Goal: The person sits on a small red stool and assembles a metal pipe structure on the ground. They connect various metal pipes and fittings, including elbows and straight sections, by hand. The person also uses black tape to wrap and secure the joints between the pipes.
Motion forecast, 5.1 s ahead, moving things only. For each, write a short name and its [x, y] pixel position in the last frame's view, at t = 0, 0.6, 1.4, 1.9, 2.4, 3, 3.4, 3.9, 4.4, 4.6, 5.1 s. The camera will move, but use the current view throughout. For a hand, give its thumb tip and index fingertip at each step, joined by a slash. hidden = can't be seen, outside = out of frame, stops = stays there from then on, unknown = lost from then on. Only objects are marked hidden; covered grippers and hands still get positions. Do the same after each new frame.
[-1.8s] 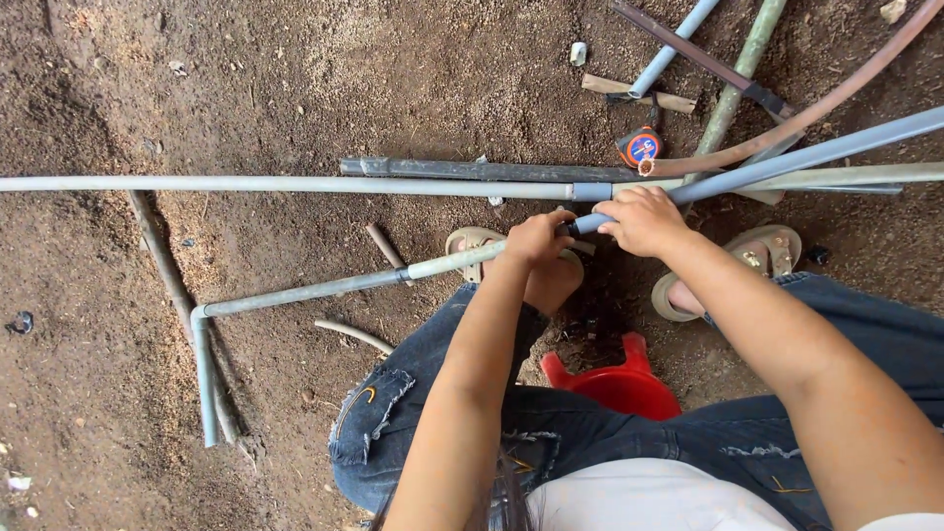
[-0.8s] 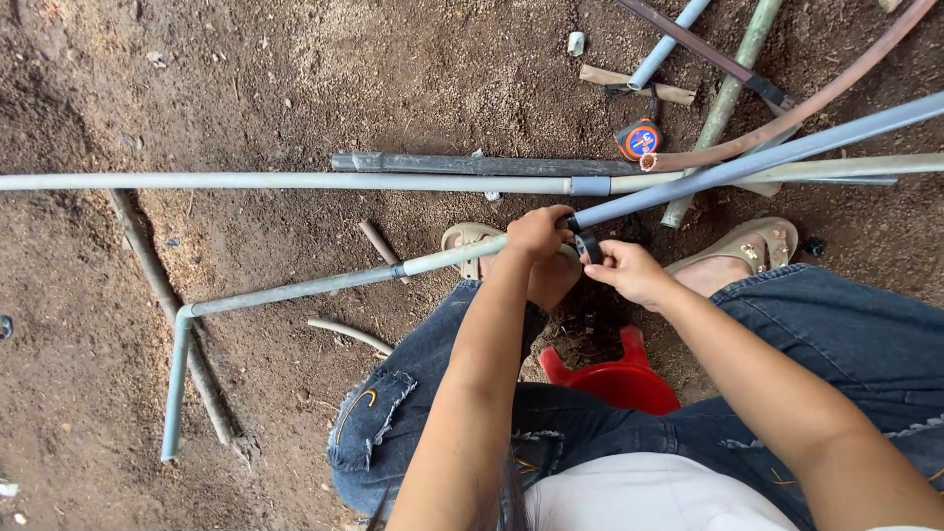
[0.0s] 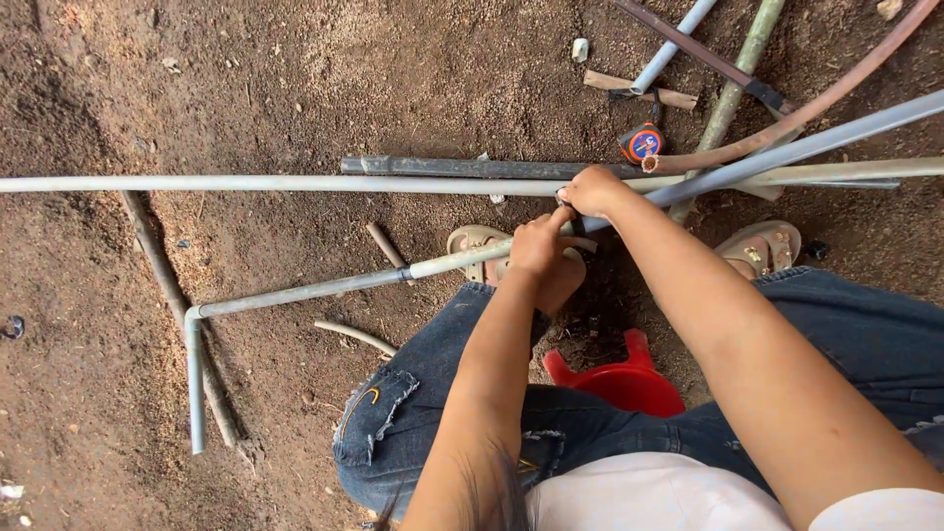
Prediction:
roll of black tape: [563, 196] [589, 247] [575, 206] [567, 202] [586, 247] [583, 246] [576, 228] [561, 201] [581, 249] [579, 245] [586, 243]
right hand: [560, 191]/[569, 194] [589, 252]/[592, 241] [578, 214]/[584, 218] [560, 197]/[583, 196] [585, 252]/[591, 241] [578, 264]/[582, 264] [578, 246]/[579, 244] [555, 196]/[573, 201] [577, 254]/[576, 242] [570, 251]/[564, 239] [589, 258]/[591, 254]

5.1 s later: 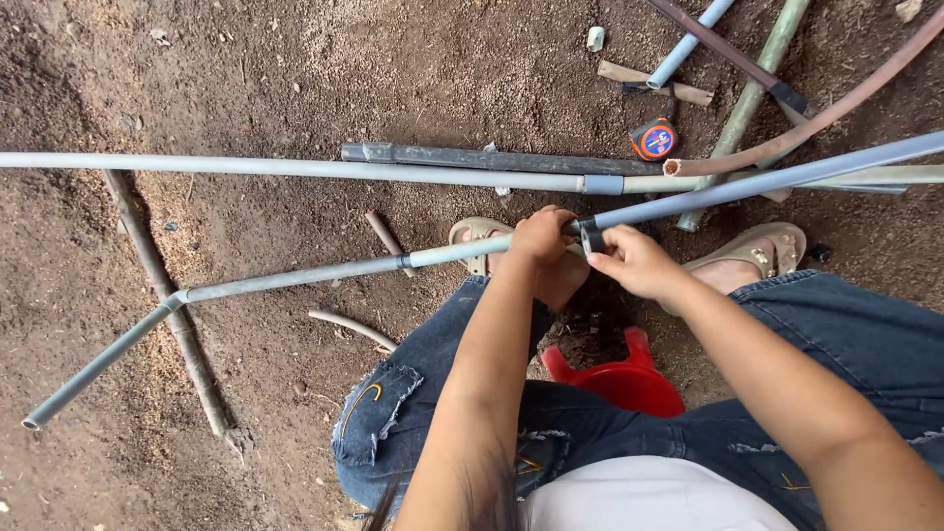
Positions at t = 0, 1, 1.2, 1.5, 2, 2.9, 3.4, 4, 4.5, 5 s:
long jointed pipe assembly with elbows: [575, 227] [580, 225] [579, 227] [582, 224] [582, 225] [575, 216] [597, 208] [644, 201] [643, 210] [711, 246]
roll of black tape: [592, 239] [573, 201] [570, 202] [592, 251] [599, 249] [630, 257] [621, 256] stops
left hand: [573, 240]/[576, 217] [569, 241]/[584, 215] [569, 242]/[582, 215] [571, 238]/[581, 214] [569, 225]/[573, 220] [586, 227]/[580, 202] [599, 224]/[592, 193] [629, 205]/[617, 200] [378, 266]/[390, 263] [295, 307]/[340, 298]
right hand: [594, 255]/[596, 250] [570, 248]/[570, 222] [578, 237]/[576, 217] [598, 249]/[597, 245] [587, 220]/[592, 235] [614, 258]/[630, 244] [662, 159]/[660, 166] [743, 136]/[744, 157] [788, 144]/[793, 157] [857, 167]/[858, 181]

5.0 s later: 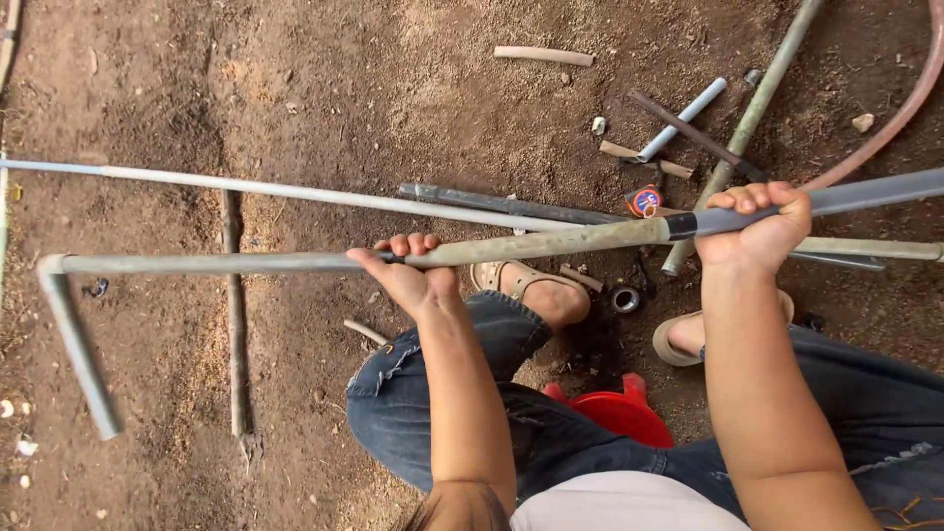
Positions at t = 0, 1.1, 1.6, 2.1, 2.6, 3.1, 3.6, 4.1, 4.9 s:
long jointed pipe assembly with elbows: [658, 229] [677, 230] [648, 228] [646, 234] [650, 235] [661, 234] [624, 234] [493, 240] [520, 204]
left hand: [351, 253]/[383, 249] [380, 240]/[412, 240] [379, 235]/[399, 245] [395, 225]/[415, 240] [399, 224]/[416, 247] [413, 223]/[431, 243] [415, 230]/[431, 239] [402, 234]/[414, 240] [423, 171]/[419, 179]
right hand: [772, 186]/[777, 198] [724, 223]/[733, 204] [677, 221]/[688, 212] [699, 225]/[706, 206] [712, 212]/[710, 209] [715, 214]/[721, 209] [674, 213]/[685, 205] [638, 185]/[630, 184] [762, 178]/[751, 195]

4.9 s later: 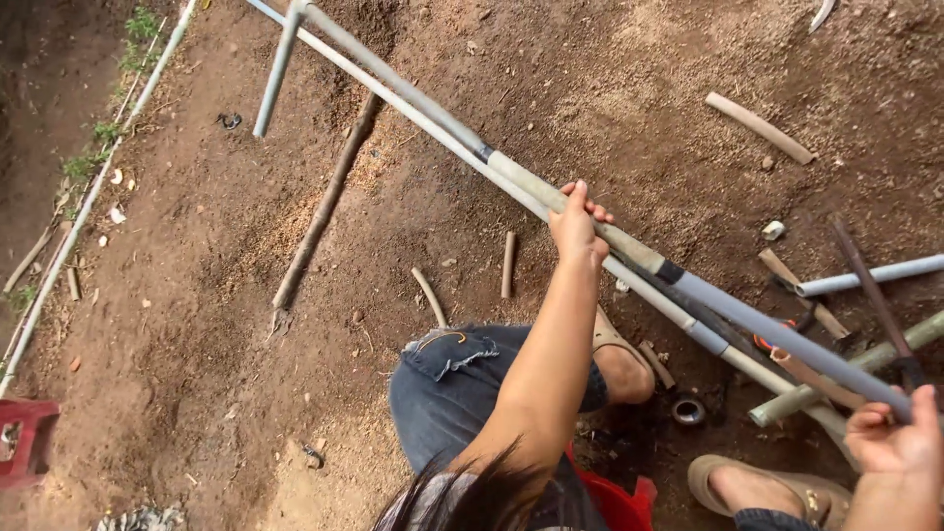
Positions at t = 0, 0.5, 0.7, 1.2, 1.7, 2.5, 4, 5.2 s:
long jointed pipe assembly with elbows: [649, 260] [547, 221] [551, 225] [565, 229] [560, 219] [539, 209] [590, 261] [668, 309]
short blue-gray pipe: [873, 276] [873, 276] [873, 276] [873, 276] [882, 287] outside outside outside
left hand: [580, 183]/[571, 187] [491, 172]/[491, 179] [522, 193]/[530, 203] [557, 200]/[570, 216] [546, 191]/[560, 206] [532, 182]/[548, 196] outside outside
right hand: [929, 379]/[903, 389] [800, 298]/[787, 308] [789, 298]/[783, 302] [752, 324]/[765, 306] [817, 298]/[811, 295] outside outside outside

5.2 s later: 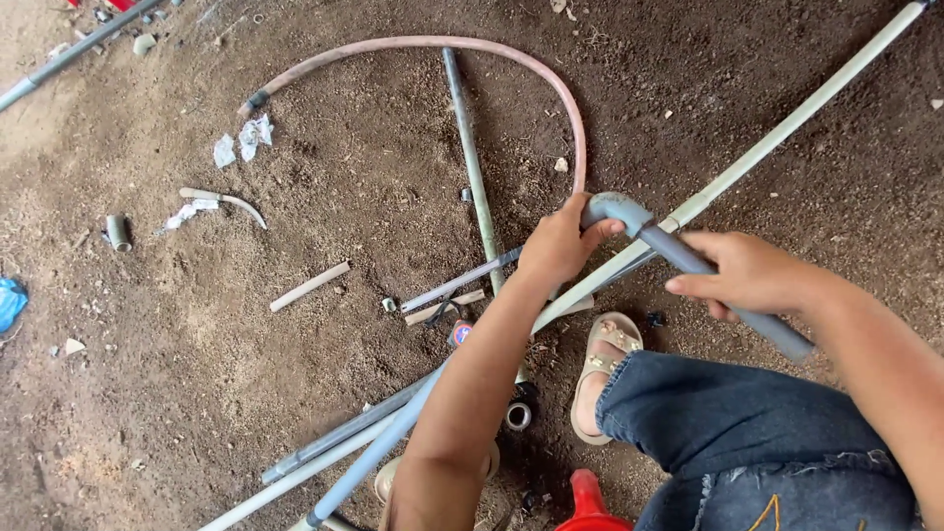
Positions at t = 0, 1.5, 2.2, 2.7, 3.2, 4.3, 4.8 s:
long jointed pipe assembly with elbows: [310, 519] [319, 524] [314, 515] [306, 521] [301, 530] [324, 486] [425, 392]
short blue-gray pipe: [723, 292] [722, 285] [693, 248] [704, 247] [685, 266] hidden hidden
left hand: [625, 223]/[590, 206] [473, 359]/[455, 315] [419, 428]/[399, 430] [418, 428]/[397, 422] [420, 430]/[401, 421] [251, 530]/[265, 523] [359, 416]/[365, 407]
right hand: [669, 285]/[670, 244] [670, 237]/[651, 224] [699, 221]/[703, 201] [484, 349]/[486, 328] [553, 230]/[542, 236] [571, 228]/[564, 231] [424, 379]/[413, 382]

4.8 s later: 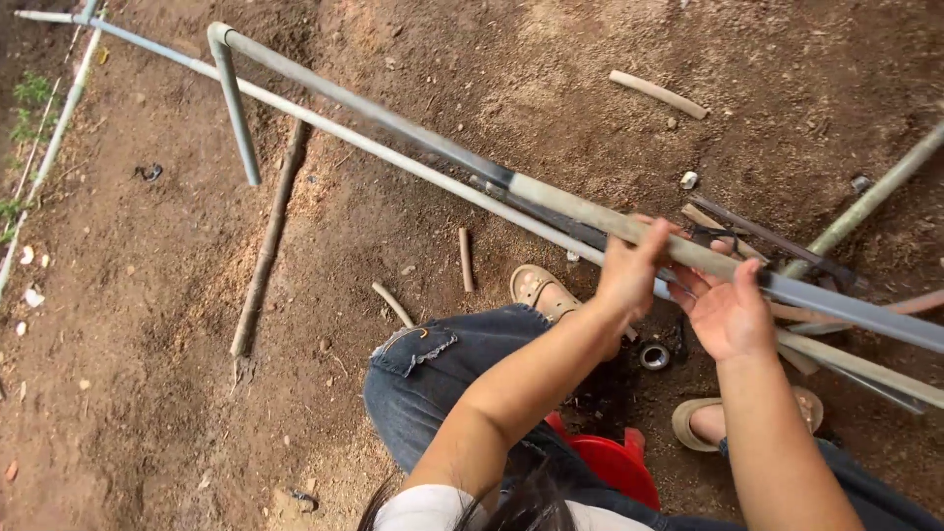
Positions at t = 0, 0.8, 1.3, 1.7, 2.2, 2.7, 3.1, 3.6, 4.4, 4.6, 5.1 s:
long jointed pipe assembly with elbows: [730, 270] [829, 304] [804, 310] [809, 294] [852, 317] [893, 330] [901, 334] [897, 330] outside outside outside
left hand: [664, 223]/[655, 222] [526, 184]/[541, 206] [515, 178]/[536, 196] [527, 176]/[535, 181] [609, 210]/[590, 196] [612, 215]/[614, 213] [620, 221]/[627, 213] [601, 204]/[612, 208] [557, 210]/[570, 218] [581, 206]/[595, 215] [741, 210]/[738, 227]
right hand: [753, 264]/[719, 253] [939, 300]/[916, 309] [893, 305]/[858, 316] [850, 303]/[857, 294] [892, 327]/[894, 318] [939, 335]/[932, 334] outside/[931, 335] outside/[936, 335] outside outside outside

